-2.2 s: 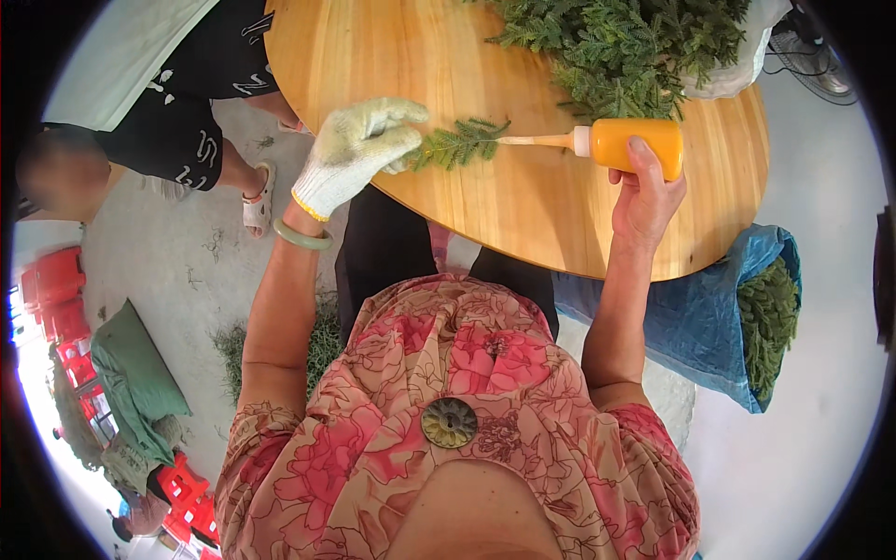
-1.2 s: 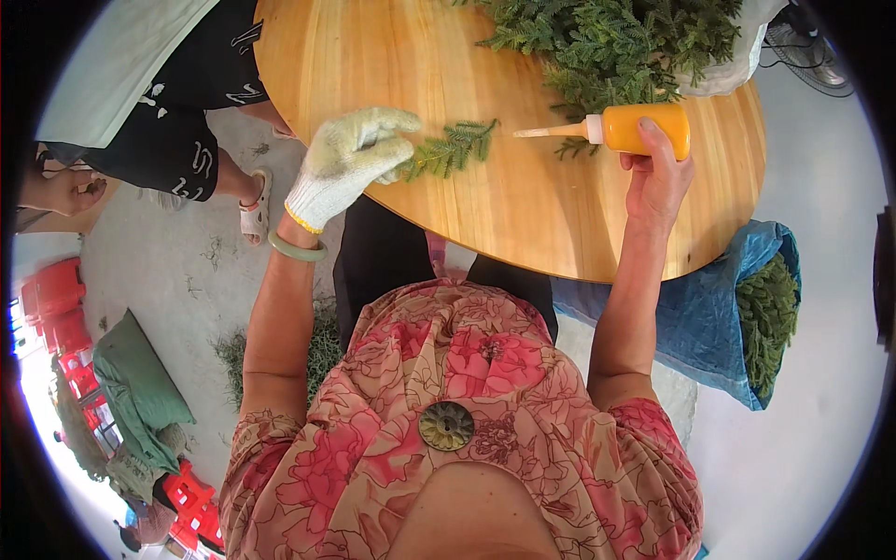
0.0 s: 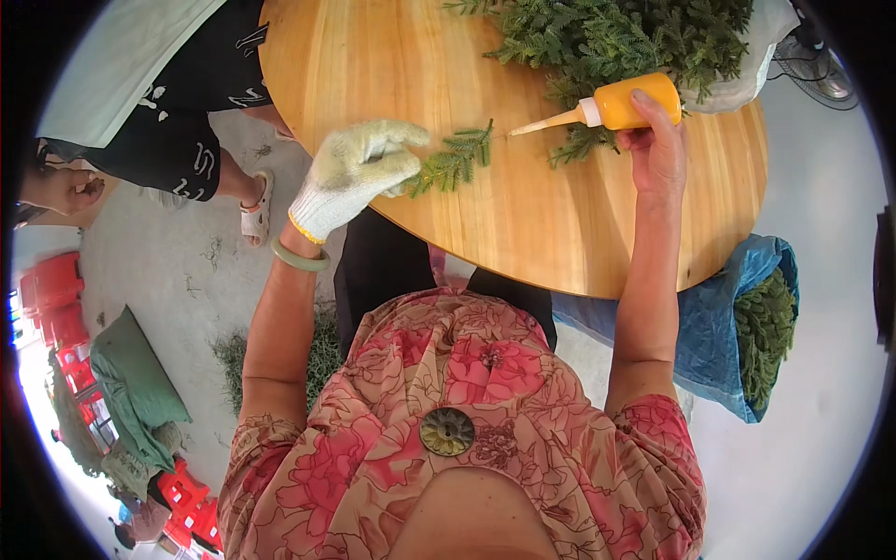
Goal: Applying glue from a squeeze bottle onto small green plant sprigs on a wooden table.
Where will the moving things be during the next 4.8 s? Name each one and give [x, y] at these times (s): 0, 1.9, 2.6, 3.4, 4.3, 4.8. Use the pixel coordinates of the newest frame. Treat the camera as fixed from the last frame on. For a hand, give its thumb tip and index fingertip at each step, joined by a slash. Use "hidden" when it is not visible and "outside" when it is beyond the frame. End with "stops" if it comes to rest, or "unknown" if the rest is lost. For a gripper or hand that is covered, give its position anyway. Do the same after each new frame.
orange glue squeeze bottle: [631, 104] [732, 158] [735, 145] [681, 236] [692, 243] [692, 245]
small green sprig: [452, 160] outside hidden hidden hidden hidden
small green sprig: hidden hidden [539, 179] [511, 204] [522, 250] [524, 233]
left hand: [411, 160]/[420, 143] outside [489, 175]/[500, 158] [454, 202]/[463, 188] [490, 254]/[498, 221] [499, 239]/[496, 207]
right hand: [637, 90]/[635, 90] [752, 159]/[734, 133] [759, 166]/[733, 124] [706, 249]/[694, 222] [717, 255]/[701, 227] [716, 260]/[701, 231]

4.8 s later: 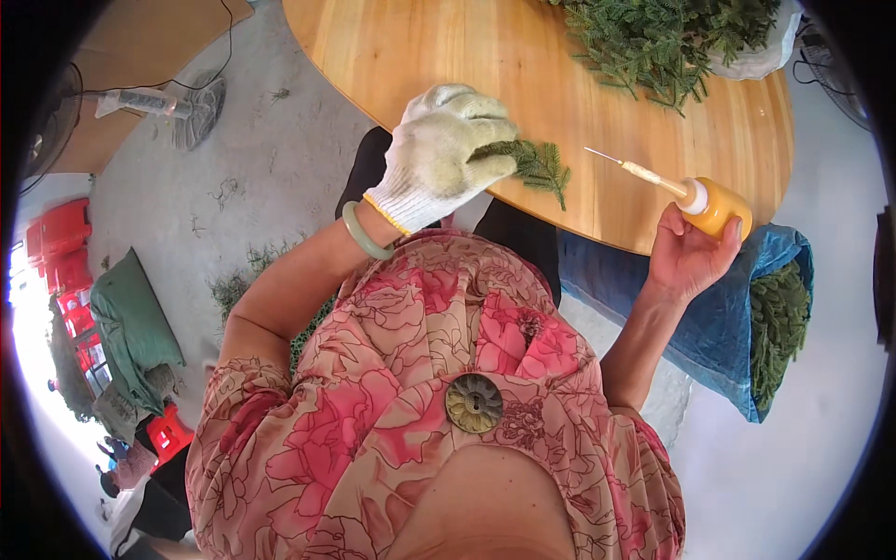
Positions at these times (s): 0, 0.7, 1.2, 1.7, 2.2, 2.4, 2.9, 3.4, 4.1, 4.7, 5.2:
orange glue squeeze bottle: [714, 207] [670, 202] [673, 189] [663, 181] [670, 186] [675, 188] [683, 201] [690, 215] [704, 249] [692, 252] [693, 275]
right hand: [739, 227]/[724, 194] [685, 208]/[683, 185] [683, 191]/[686, 171] [672, 182]/[678, 163] [675, 185]/[682, 168] [679, 187]/[687, 173] [684, 202]/[699, 186] [690, 216]/[709, 201] [700, 252]/[722, 234] [687, 256]/[714, 233] [687, 279]/[718, 260]

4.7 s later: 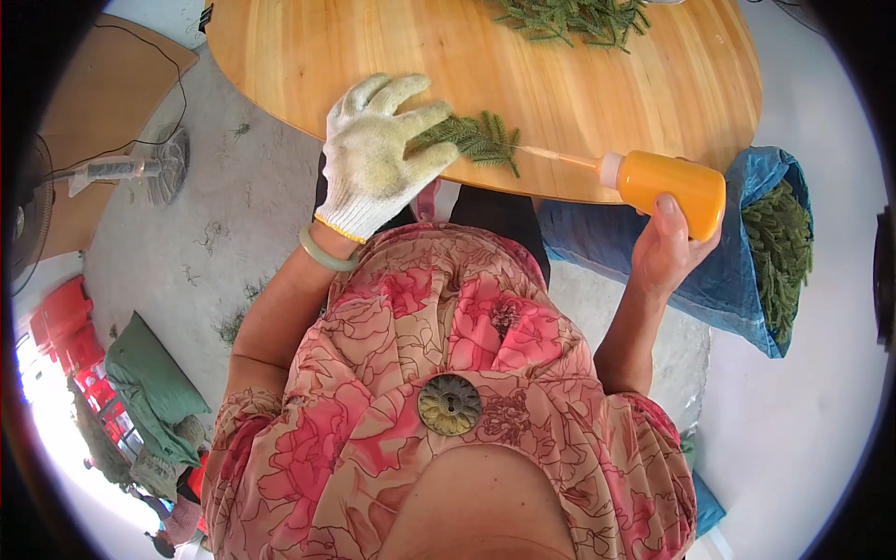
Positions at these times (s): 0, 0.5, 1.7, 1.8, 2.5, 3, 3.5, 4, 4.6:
orange glue squeeze bottle: [668, 189] [675, 212] [677, 207] [683, 204] [701, 189] [700, 178] [699, 161] [707, 150] [695, 142]
small green sprig: [473, 139] [475, 139] [475, 139] [474, 133] outside outside outside outside hidden
small green sprig: hidden hidden hidden hidden outside outside outside [396, 24] [429, 51]
right hand: [663, 193]/[688, 164] [668, 218]/[698, 191] [679, 209]/[694, 188] [685, 208]/[698, 184] [719, 203]/[710, 173] [721, 190]/[708, 167] [722, 173]/[705, 143] [732, 165]/[711, 133] [725, 153]/[704, 124]

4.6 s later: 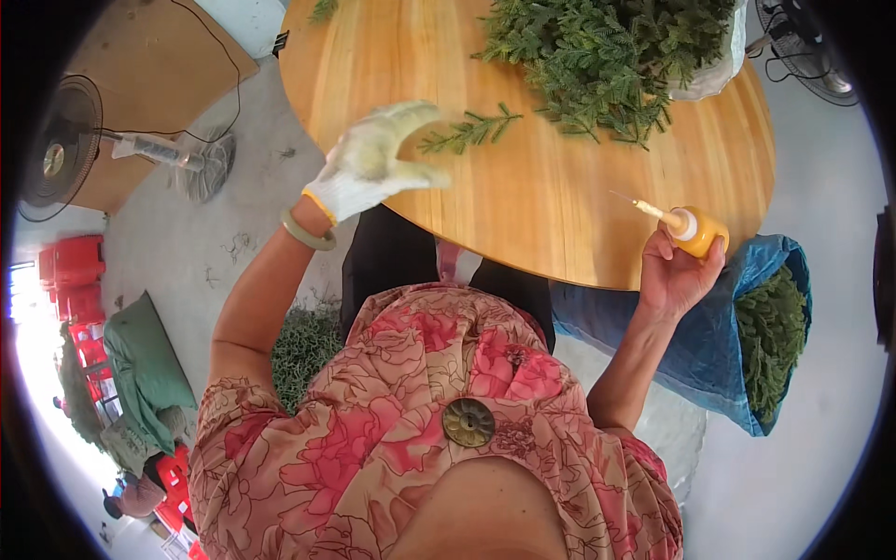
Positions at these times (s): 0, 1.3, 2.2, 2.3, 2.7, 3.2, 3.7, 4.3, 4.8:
orange glue squeeze bottle: [696, 232] [690, 239] [606, 204] [607, 203] [605, 200] [607, 196] [609, 199] [616, 201] [666, 250]
small green sprig: [470, 132] [512, 207] [526, 205] [534, 211] [523, 198] [527, 197] stops
left hand: [436, 171]/[430, 110] [479, 205]/[463, 195] [490, 197]/[490, 180] [509, 207]/[513, 187] [476, 188]/[484, 162] [503, 194]/[505, 171] [503, 191]/[499, 169] [505, 200]/[495, 172] [504, 199]/[498, 167]
right hand: [722, 242]/[706, 215] [720, 248]/[696, 219] [642, 206]/[605, 181] [643, 206]/[605, 181] [643, 200]/[604, 177] [644, 196]/[602, 173] [645, 197]/[609, 180] [652, 201]/[620, 182] [688, 258]/[677, 231]

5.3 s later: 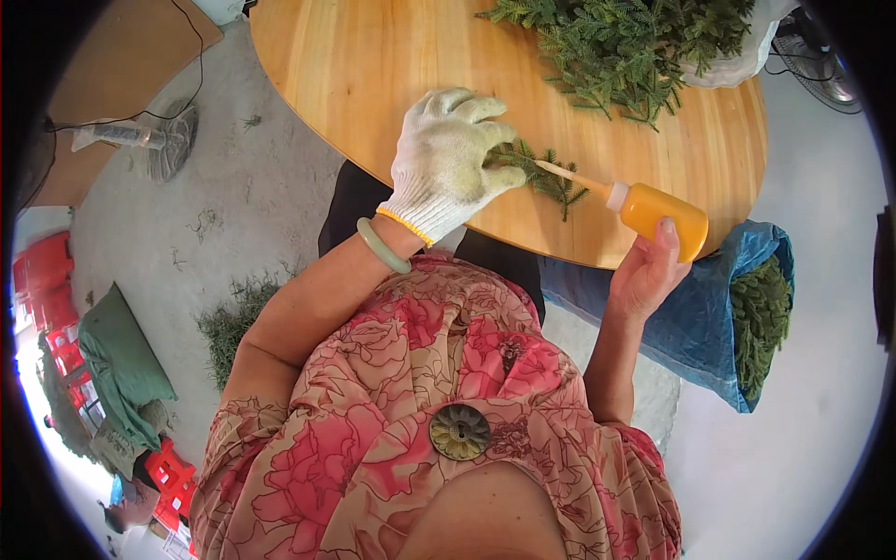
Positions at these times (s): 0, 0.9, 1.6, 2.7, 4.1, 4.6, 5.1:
orange glue squeeze bottle: [659, 218] [661, 218] [674, 245] [681, 288] [684, 295] [669, 275] [674, 291]
right hand: [669, 221]/[676, 205] [658, 218]/[680, 205] [668, 244]/[694, 234] [673, 291]/[704, 273] [677, 297]/[707, 281] [664, 277]/[692, 269] [667, 289]/[696, 282]

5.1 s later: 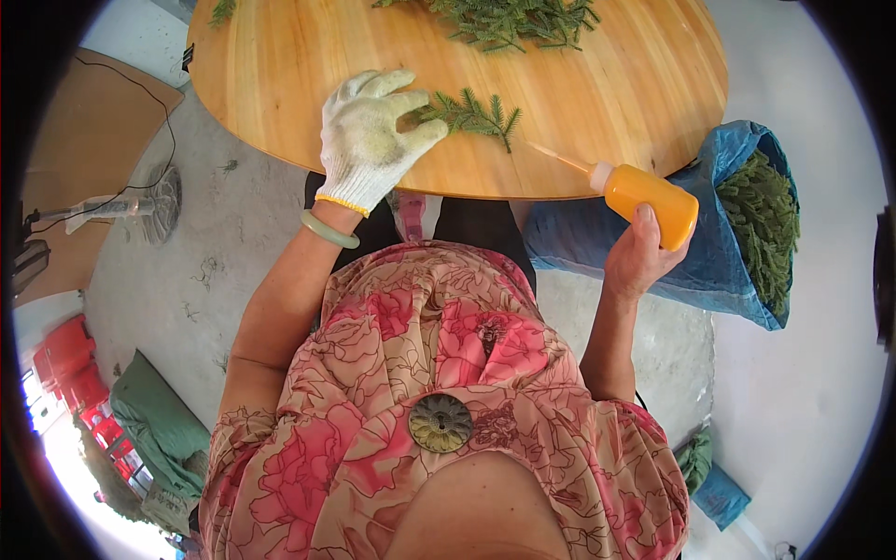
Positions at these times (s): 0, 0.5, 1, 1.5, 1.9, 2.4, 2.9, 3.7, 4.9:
orange glue squeeze bottle: [648, 203] [648, 200] [647, 202] [651, 208] [675, 202] [669, 183] [671, 178] [676, 164] [655, 108]
small green sprig: [470, 116] [469, 114] [469, 115] [465, 111] [333, 40] outside outside outside hidden
small green sprig: hidden hidden hidden hidden hidden hidden [485, 35] [482, 99] [468, 97]
small green sprig: hidden hidden hidden hidden hidden hidden [464, 17] [438, 69] [438, 69]
left hand: [436, 126]/[419, 100] [435, 126]/[418, 100] [434, 126]/[417, 100] [430, 122]/[414, 98] [312, 65]/[300, 62] outside [503, 92]/[506, 66] [453, 121]/[444, 92] [342, 63]/[347, 37]
right hand: [638, 202]/[672, 189] [638, 201]/[671, 188] [641, 202]/[669, 183] [644, 208]/[673, 195] [698, 210]/[679, 183] [691, 192]/[672, 168] [693, 188]/[672, 164] [699, 173]/[677, 149] [681, 108]/[653, 89]

